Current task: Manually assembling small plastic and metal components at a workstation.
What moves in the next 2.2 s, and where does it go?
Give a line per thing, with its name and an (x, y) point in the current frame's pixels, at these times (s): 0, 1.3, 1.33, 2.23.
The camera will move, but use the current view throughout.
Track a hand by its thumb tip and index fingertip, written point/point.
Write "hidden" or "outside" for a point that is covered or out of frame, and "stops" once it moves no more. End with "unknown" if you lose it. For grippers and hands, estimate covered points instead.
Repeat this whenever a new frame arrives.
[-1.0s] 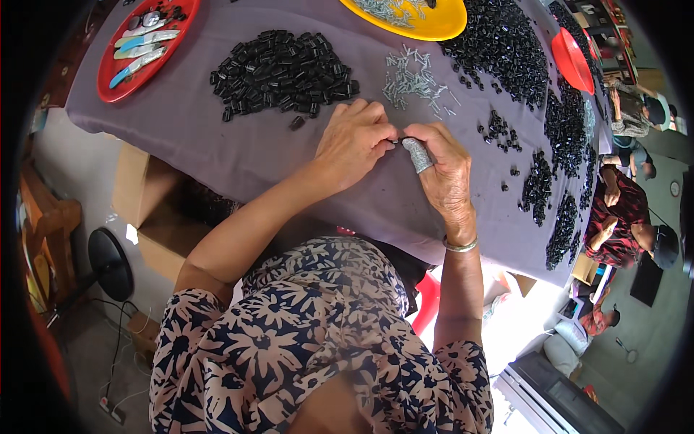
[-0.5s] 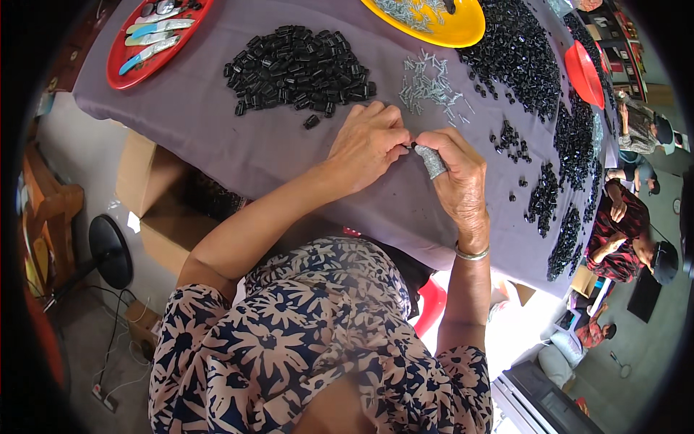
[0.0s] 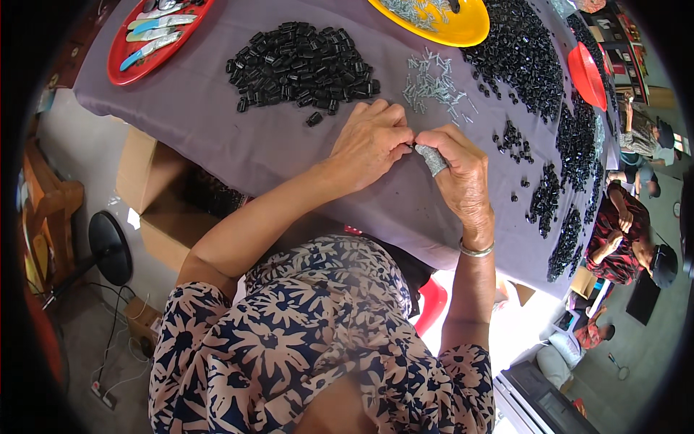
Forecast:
small black plastic piece: (413, 144) (437, 151) (436, 152) hidden
right hand: (440, 157)/(424, 137) (445, 162)/(445, 145) (443, 161)/(442, 145) (461, 166)/(445, 151)

